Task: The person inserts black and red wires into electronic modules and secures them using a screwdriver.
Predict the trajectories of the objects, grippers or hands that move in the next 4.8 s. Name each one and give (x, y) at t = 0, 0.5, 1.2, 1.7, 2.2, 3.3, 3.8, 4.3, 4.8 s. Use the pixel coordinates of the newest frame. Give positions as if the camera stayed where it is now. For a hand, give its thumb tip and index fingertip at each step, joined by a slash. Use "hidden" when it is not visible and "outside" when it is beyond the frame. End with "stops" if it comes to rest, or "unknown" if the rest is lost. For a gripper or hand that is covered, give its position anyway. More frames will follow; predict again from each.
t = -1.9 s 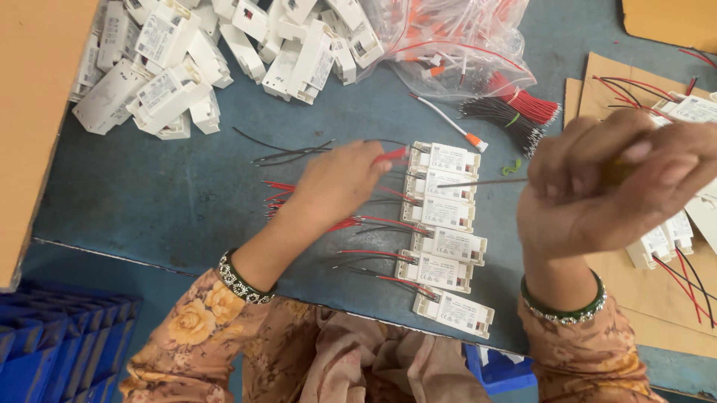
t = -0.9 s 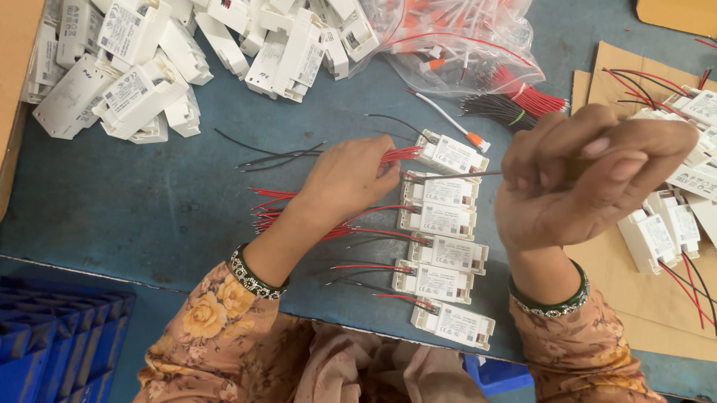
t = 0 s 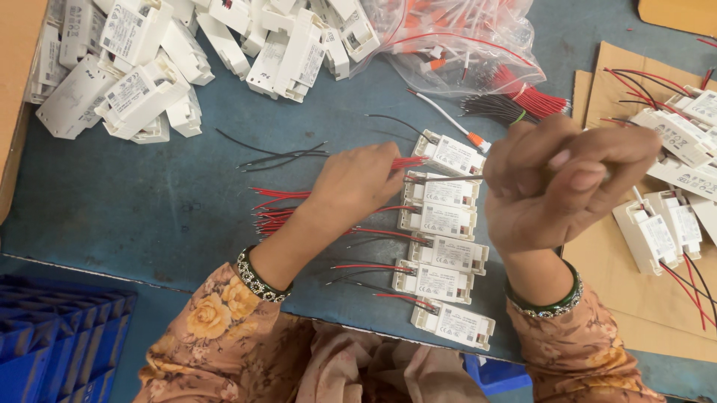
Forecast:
yellow-handled screwdriver: (499, 176) (511, 165) (544, 127) (552, 133) (543, 135) (536, 140) stops
handful of red wires: (401, 163) (394, 153) (426, 102) (442, 119) (417, 126) (418, 129) (420, 120) stops
white electronic module: (451, 154) (451, 154) (451, 154) (464, 169) stops
left hand: (402, 175)/(385, 165) (404, 159)/(390, 156) (424, 120)/(425, 94) (442, 140)/(428, 112) (415, 143)/(398, 126) (418, 143)/(401, 129) (423, 137)/(412, 118) (424, 142)/(412, 119) (426, 143)/(414, 122)
right hand: (590, 176)/(578, 157) (633, 150)/(602, 139) (661, 102)/(636, 96) (678, 107)/(646, 105) (661, 110)/(636, 108) (644, 116)/(625, 114) (639, 118)/(623, 116) (643, 117)/(620, 114) (638, 112)/(619, 112)

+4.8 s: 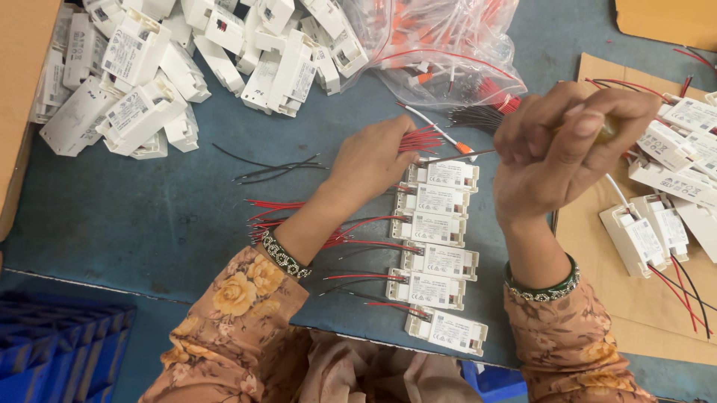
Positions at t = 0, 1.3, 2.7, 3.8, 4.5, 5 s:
yellow-handled screwdriver: (510, 149) (544, 209) stops
handful of red wires: (414, 140) (284, 131) (311, 226) stops
white electronic module: (445, 175) (410, 185) (442, 165) (413, 336) (449, 315) (449, 315)
white electronic module: (434, 200) (434, 200) (443, 190) (409, 295) (443, 282) (443, 282)
white electronic module: (430, 228) (430, 228) (443, 217) (424, 268) (446, 251) (446, 251)
white electronic module: (440, 261) (440, 261) (445, 242) (440, 244) (444, 220) (444, 220)
white electronic module: (427, 290) (427, 290) (443, 272) (466, 224) (447, 192) (447, 192)
white electronic module: (447, 330) (447, 330) (472, 297) (461, 192) (438, 163) (438, 163)
left hand: (417, 158)/(405, 139) (288, 139)/(289, 131) (416, 172)/(417, 150) (392, 349)/(416, 316) (410, 302)/(406, 224) (406, 266)/(399, 197)
right hand: (590, 119)/(579, 121) (511, 339)/(533, 313) (488, 320)/(502, 288) (473, 265)/(472, 186) (605, 320)/(580, 218) (541, 302)/(527, 220)

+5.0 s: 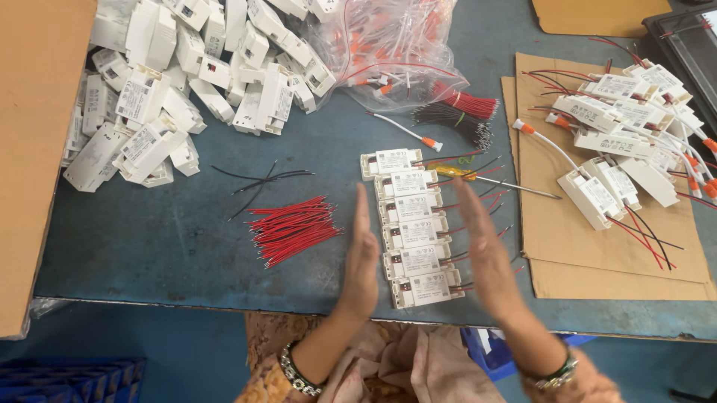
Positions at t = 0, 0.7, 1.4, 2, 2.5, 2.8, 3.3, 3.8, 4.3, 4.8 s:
yellow-handled screwdriver: (491, 180) (491, 180) (491, 180) (491, 180) (491, 180) (491, 180) (491, 180) (491, 180) (491, 180) (473, 191)
bunch of white cables with orange plugs: hidden hidden hidden (389, 68) (393, 79) (396, 95) (347, 105) (307, 137) (310, 145) (263, 195)
left hand: (367, 236)/(359, 187) (357, 161)/(358, 145) (403, 61)/(394, 67) (385, 74)/(377, 74) (370, 86)/(370, 82) (375, 92)/(372, 86) (303, 138)/(291, 133) (270, 155)/(267, 135) (279, 174)/(279, 156) (270, 144)/(271, 136)
right hand: (481, 243)/(467, 186) (480, 172)/(473, 133) (546, 175)/(535, 149) (546, 174)/(535, 152) (530, 174)/(527, 156) (529, 173)/(529, 157) (539, 175)/(536, 162) (531, 167)/(527, 156) (514, 178)/(515, 171) (462, 193)/(463, 176)

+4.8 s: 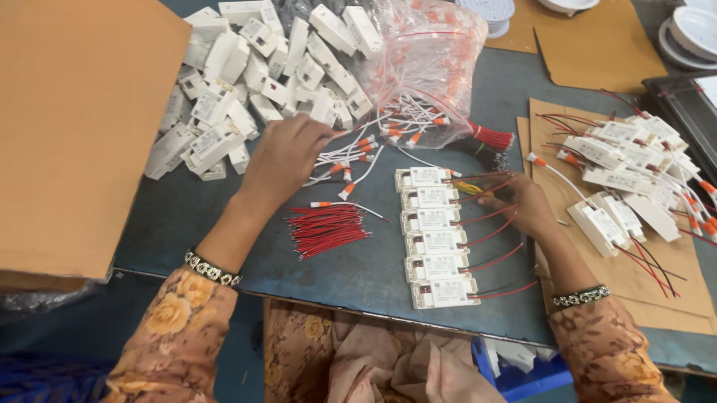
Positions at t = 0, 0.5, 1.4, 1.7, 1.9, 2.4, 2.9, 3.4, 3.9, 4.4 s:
yellow-handled screwdriver: (493, 198) (611, 137) (462, 337) (462, 352) (469, 350) (465, 351) (546, 333) (521, 307) (504, 299) (502, 318)
white cable with orange plug: (342, 133) (371, 255) (394, 345) (395, 369) (401, 353) (402, 350) (363, 327) stops
left hand: (326, 140)/(328, 133) (364, 260)/(374, 252) (403, 344)/(401, 332) (403, 354)/(408, 357) (403, 350)/(404, 350) (401, 341)/(401, 341) (407, 311)/(401, 309) (407, 310)/(397, 309) stops
right hand: (482, 202)/(483, 187) (585, 152)/(597, 151) (425, 346)/(423, 344) (425, 357)/(421, 352) (427, 359)/(425, 351) (427, 358)/(425, 352) (654, 365)/(619, 357) (600, 306)/(568, 318) (564, 308)/(545, 314) (574, 349)/(537, 334)

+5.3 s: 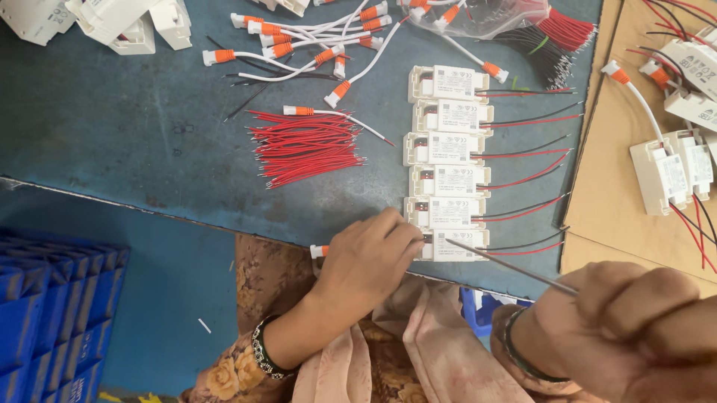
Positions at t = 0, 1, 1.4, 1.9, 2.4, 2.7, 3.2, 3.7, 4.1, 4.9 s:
yellow-handled screwdriver: (588, 297) (531, 241) (520, 235) (622, 269) (578, 256) (547, 264) (523, 259) (543, 263) (551, 261) (562, 261)
white cable with orange plug: (361, 247) (362, 257) (361, 259) (363, 256) (363, 253) (362, 254) (374, 248) (381, 244) (385, 241) (372, 245)
left hand: (419, 245)/(412, 242) (420, 247)/(417, 240) (422, 249)/(414, 240) (421, 248)/(414, 241) (421, 249)/(416, 240) (424, 247)/(415, 240) (415, 244)/(410, 233) (409, 236)/(411, 233) (409, 249)/(417, 235) (406, 263)/(419, 243)
right hand: outside/(647, 368) (460, 264)/(432, 237) (455, 249)/(443, 237) outside outside/(670, 272) outside/(623, 270) (695, 300)/(578, 266) outside/(599, 273) outside/(606, 273) outside/(613, 272)

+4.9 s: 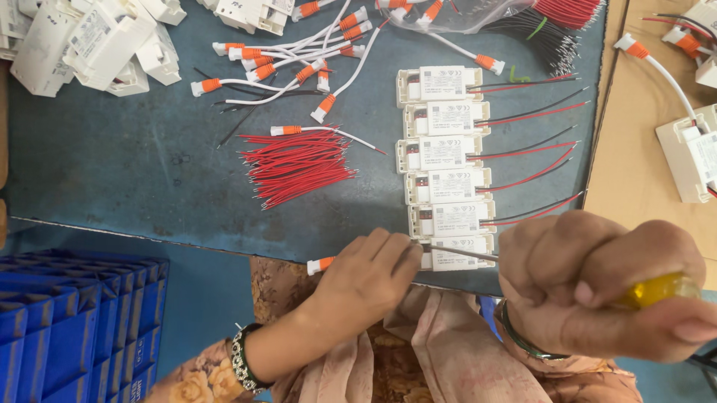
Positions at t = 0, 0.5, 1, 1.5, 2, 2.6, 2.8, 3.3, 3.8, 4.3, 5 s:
yellow-handled screwdriver: (543, 268) (558, 385) (533, 338) (514, 302) (498, 272) (490, 266) (483, 261) (469, 296) (472, 297) (561, 301) (574, 228)
white cable with orange plug: (361, 255) (385, 239) (365, 244) stops
white cable with orange plug: (325, 129) (325, 129) (352, 121) (347, 65) (396, 286) (407, 269) (407, 266) (405, 273) (405, 278) (381, 262) (368, 223)
left hand: (400, 271)/(412, 250) (397, 246)/(406, 218) (374, 161)/(381, 132) (377, 89)/(385, 85) (425, 267)/(434, 253) (423, 272)/(420, 262) (414, 264)/(416, 260) (411, 265)/(413, 270) (408, 267)/(409, 271) (402, 252)/(399, 255) (419, 214)/(409, 214)
right hand: outside/(601, 277) (671, 274)/(635, 255) (632, 259)/(647, 252) (572, 274)/(580, 259) (449, 270)/(446, 257) (441, 263)/(441, 259) (436, 261)/(435, 261) (427, 273)/(435, 259) (428, 269)/(440, 261) (529, 279)/(537, 276) outside/(653, 251)

